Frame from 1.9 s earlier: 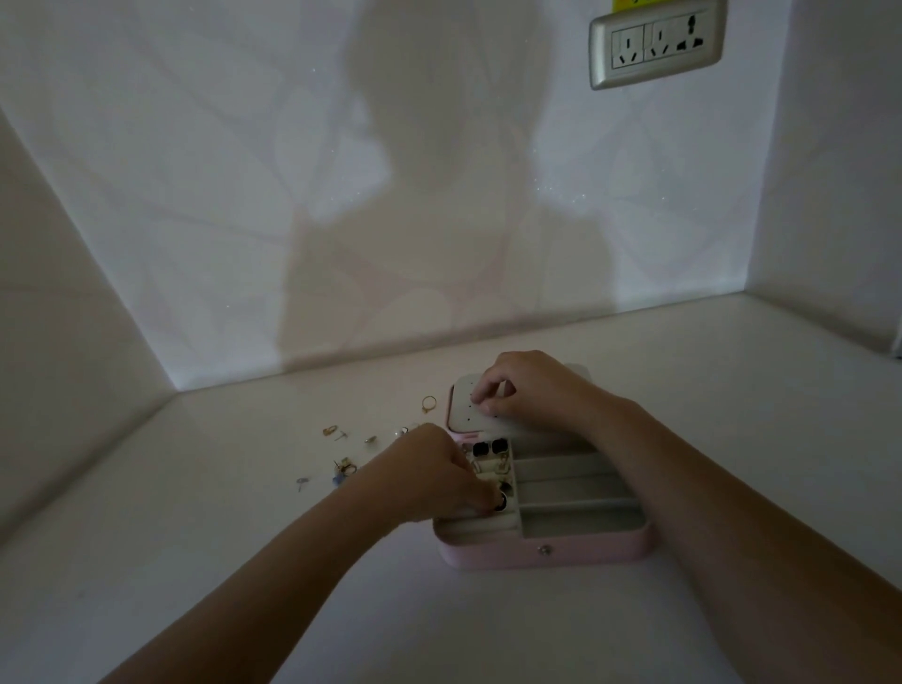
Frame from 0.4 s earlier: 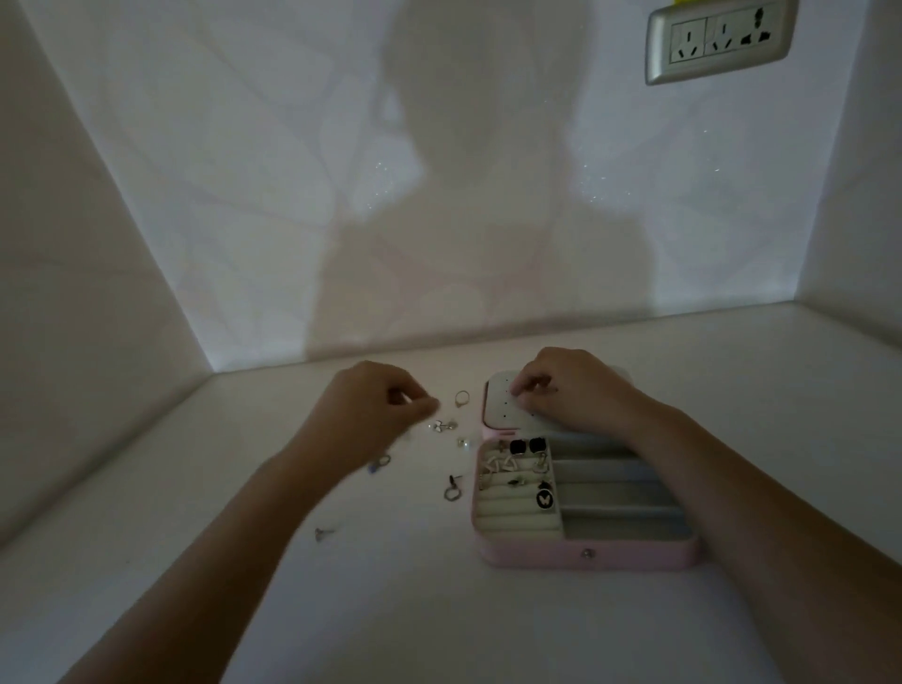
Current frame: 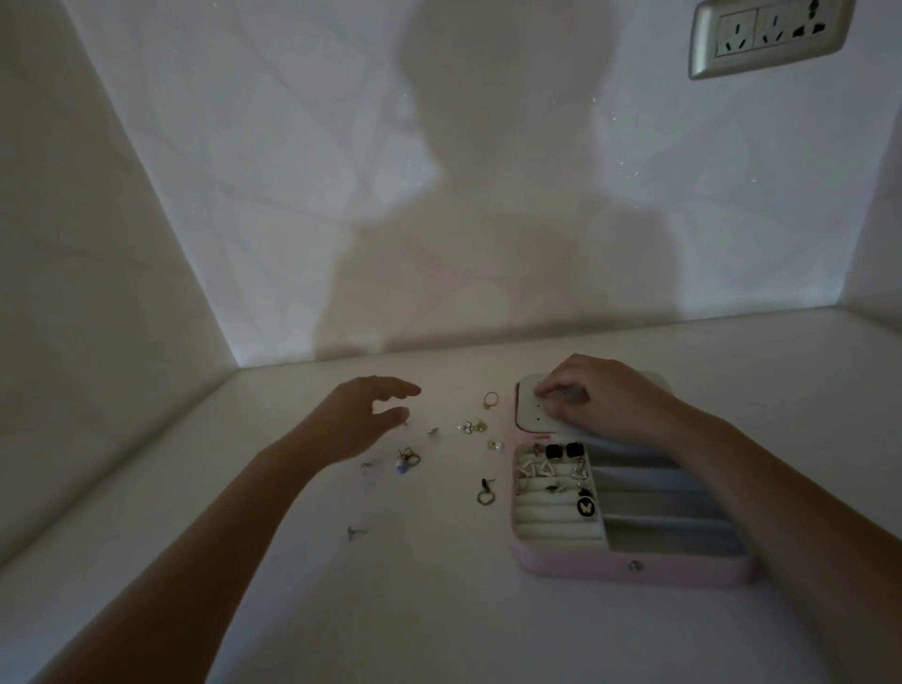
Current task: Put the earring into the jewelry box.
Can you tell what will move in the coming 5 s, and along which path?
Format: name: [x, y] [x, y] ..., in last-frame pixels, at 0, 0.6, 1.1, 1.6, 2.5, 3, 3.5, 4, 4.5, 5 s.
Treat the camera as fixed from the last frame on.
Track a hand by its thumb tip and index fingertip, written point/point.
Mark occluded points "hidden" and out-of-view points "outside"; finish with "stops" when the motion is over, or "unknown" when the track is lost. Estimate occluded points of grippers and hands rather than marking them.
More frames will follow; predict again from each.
small gold hoop earring: [391, 419] [391, 419] [394, 426] [511, 369] [499, 369] [519, 462] hidden hidden hidden [519, 506]
left hand: [406, 408]/[420, 389] [414, 377]/[415, 377] [408, 425]/[412, 417] [502, 367]/[510, 358] [497, 379]/[500, 376] [516, 554]/[511, 507] [521, 548]/[508, 517] [519, 550]/[509, 518] [518, 549]/[508, 518] [382, 421]/[402, 423]
right hand: [541, 401]/[531, 389] [539, 401]/[529, 388] [539, 403]/[529, 390] [527, 384]/[516, 370] [500, 376]/[497, 369] [521, 460]/[511, 460] [517, 486]/[507, 491] [509, 507]/[507, 501] [494, 505]/[492, 496] [540, 411]/[527, 393]

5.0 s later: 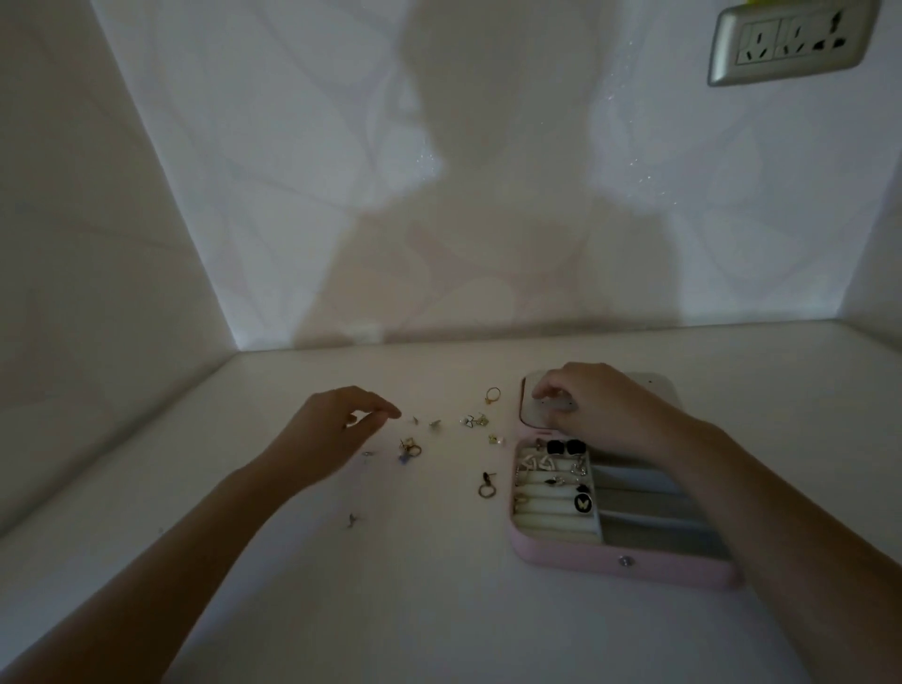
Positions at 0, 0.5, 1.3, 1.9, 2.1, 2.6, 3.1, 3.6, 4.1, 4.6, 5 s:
black square stud earring: [407, 443] [409, 451] [489, 387] [500, 389] [505, 398] [543, 446] [554, 478] [566, 486] stops
left hand: [386, 411]/[406, 414] [414, 453]/[419, 449] [488, 391]/[499, 395] [496, 390]/[504, 386] [504, 402]/[507, 389] [501, 421]/[510, 417] [504, 431]/[509, 418] [516, 446]/[523, 440] [562, 475]/[563, 468] stops
right hand: [543, 408]/[530, 390] [539, 406]/[528, 396] [493, 395]/[488, 375] [500, 398]/[499, 391] [503, 404]/[498, 399] [538, 449]/[530, 446] [551, 464]/[532, 481] [555, 478]/[539, 487] [569, 424]/[560, 439] stops

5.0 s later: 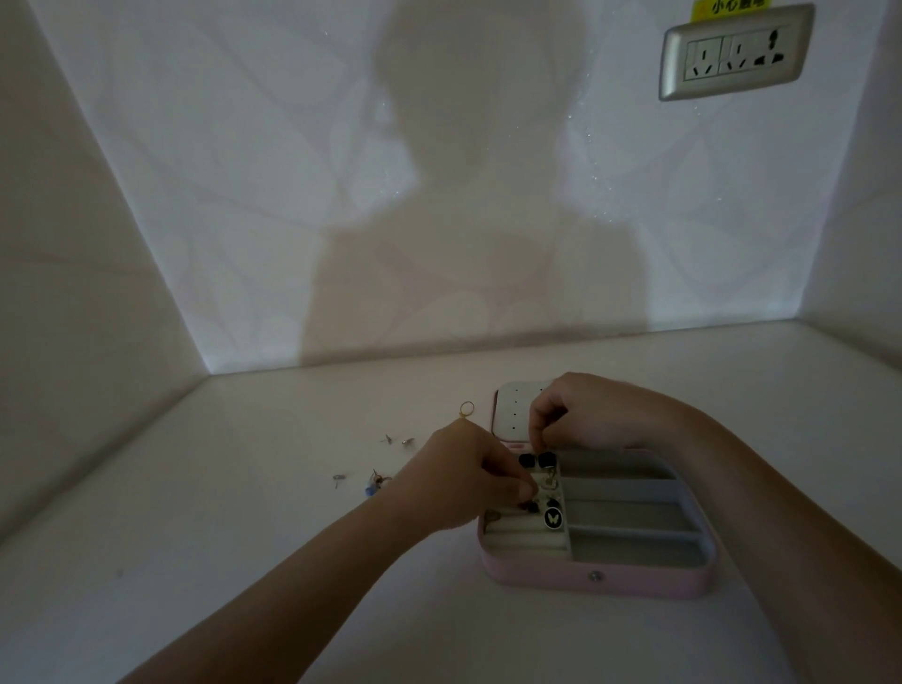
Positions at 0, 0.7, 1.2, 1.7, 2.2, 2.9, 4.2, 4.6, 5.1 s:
blue flower pearl earring: [372, 489] [372, 489] [372, 489] [372, 489] [372, 489] [374, 487] [453, 407] [456, 398] [468, 404]
left hand: [535, 485]/[538, 486] [528, 487]/[523, 483] [522, 496]/[530, 489] [528, 494]/[530, 488] [363, 419]/[359, 423] [388, 488]/[377, 481] [450, 411]/[457, 407] [445, 394]/[465, 387] [459, 419]/[476, 394]
right hand: [537, 440]/[532, 456] [535, 441]/[528, 455] [538, 442]/[529, 456] [535, 441]/[528, 453] [541, 411]/[508, 414] [533, 412]/[508, 417] [466, 422]/[456, 398] [482, 397]/[466, 392] [470, 393]/[468, 389]

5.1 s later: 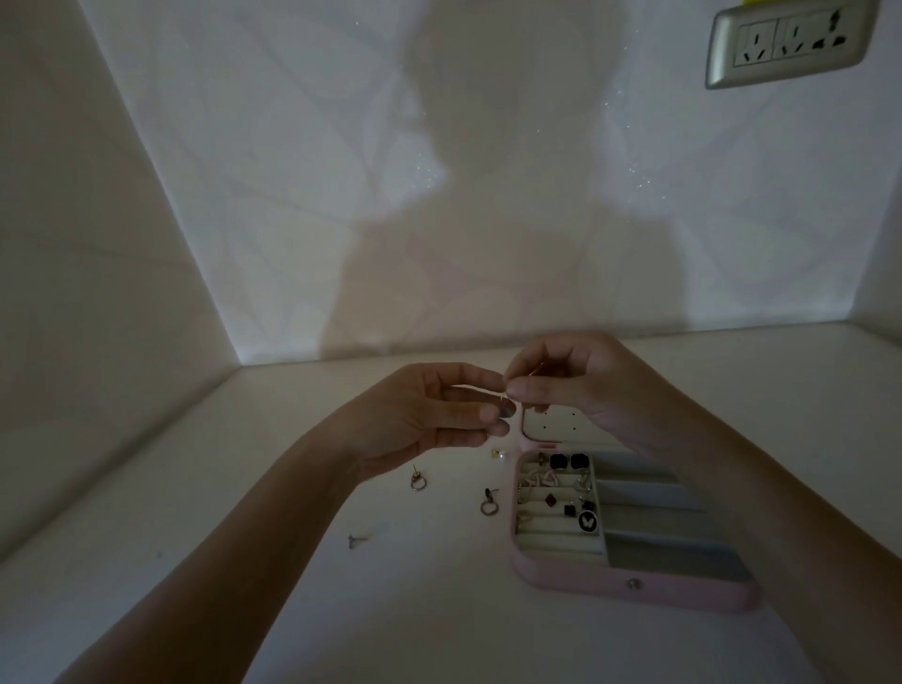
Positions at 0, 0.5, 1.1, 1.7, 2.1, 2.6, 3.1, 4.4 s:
blue flower pearl earring: [506, 403] [507, 400] [504, 378] [514, 375] [517, 367] [510, 380] [507, 378] [522, 436]
left hand: [494, 418]/[510, 393] [508, 410]/[523, 399] [501, 381]/[505, 382] [512, 393]/[514, 374] [505, 369]/[514, 362] [504, 384]/[508, 384] [498, 389]/[507, 389] [518, 438]/[522, 441]
right hand: [506, 392]/[503, 388] [506, 397]/[519, 388] [499, 400]/[506, 384] [519, 392]/[509, 379] [519, 383]/[519, 369] [511, 400]/[496, 373] [517, 407]/[501, 398] [531, 369]/[514, 386]

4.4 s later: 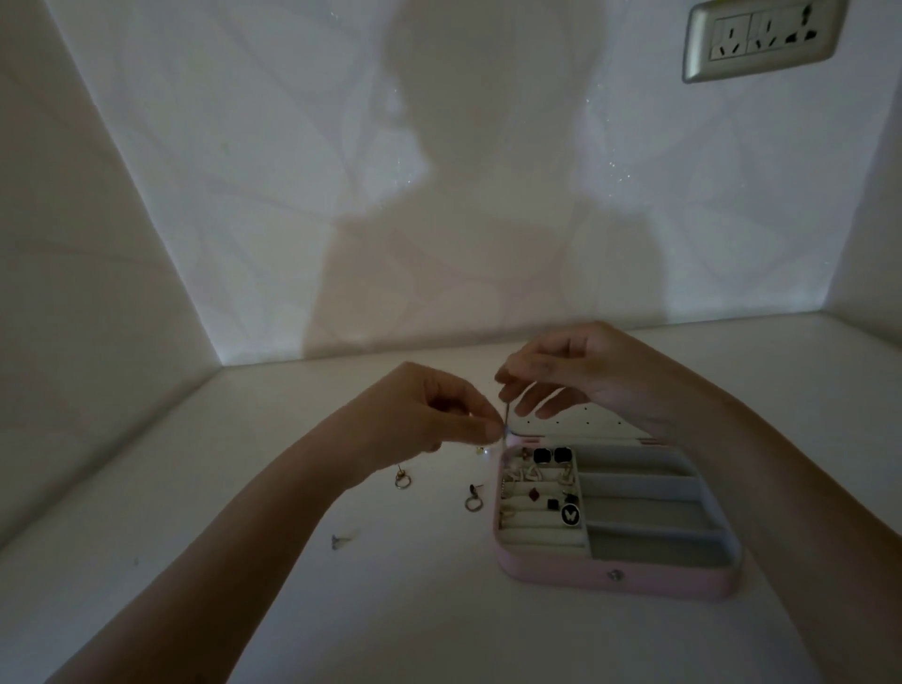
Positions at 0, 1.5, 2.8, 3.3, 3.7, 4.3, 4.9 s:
blue flower pearl earring: [505, 432] [517, 498] stops
pearl drop earring: [451, 431] [451, 431] [451, 431] [457, 430] [463, 409] [526, 480] [522, 515]
left hand: [500, 433]/[504, 437] [529, 473]/[517, 479] [486, 394]/[478, 389] [465, 433]/[465, 422] [464, 406]/[458, 403] [517, 470]/[513, 459] [515, 496]/[529, 494]
right hand: [511, 364]/[496, 381] [524, 392]/[523, 404] [548, 391]/[528, 391] [551, 391]/[527, 395] [548, 393]/[526, 394] [544, 395]/[519, 393] [546, 395]/[517, 401]

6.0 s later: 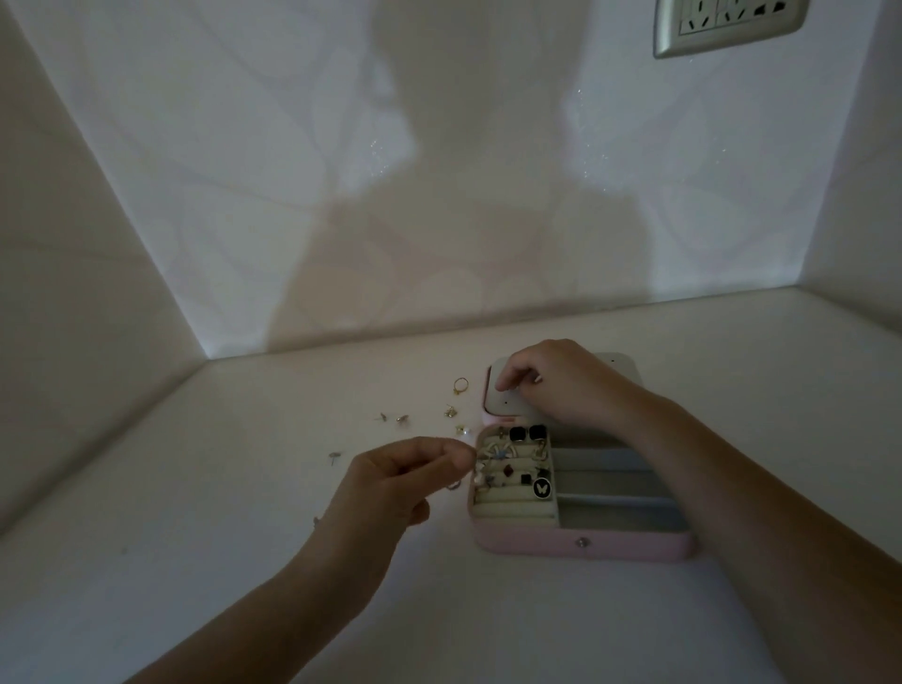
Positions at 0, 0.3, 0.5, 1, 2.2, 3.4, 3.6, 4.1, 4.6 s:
pearl drop earring: [478, 468] [470, 459] [477, 477] [500, 512] [488, 500] stops
small gold and pearl earring: hidden hidden hidden hidden hidden [467, 430] [453, 426] [462, 396] [464, 384]
left hand: [467, 460]/[477, 467] [469, 462]/[474, 471] [473, 481]/[478, 495] [501, 504]/[502, 511] [485, 485]/[474, 507] [463, 429]/[461, 426] [446, 428]/[444, 424] [457, 395]/[448, 381] [466, 371]/[473, 368]
right hand: [522, 379]/[492, 386] [520, 379]/[492, 385] [520, 382]/[492, 386] [519, 385]/[493, 388] [521, 383]/[493, 391] [514, 382]/[493, 387] [515, 380]/[491, 384] [463, 421]/[458, 393] [461, 380]/[458, 389]

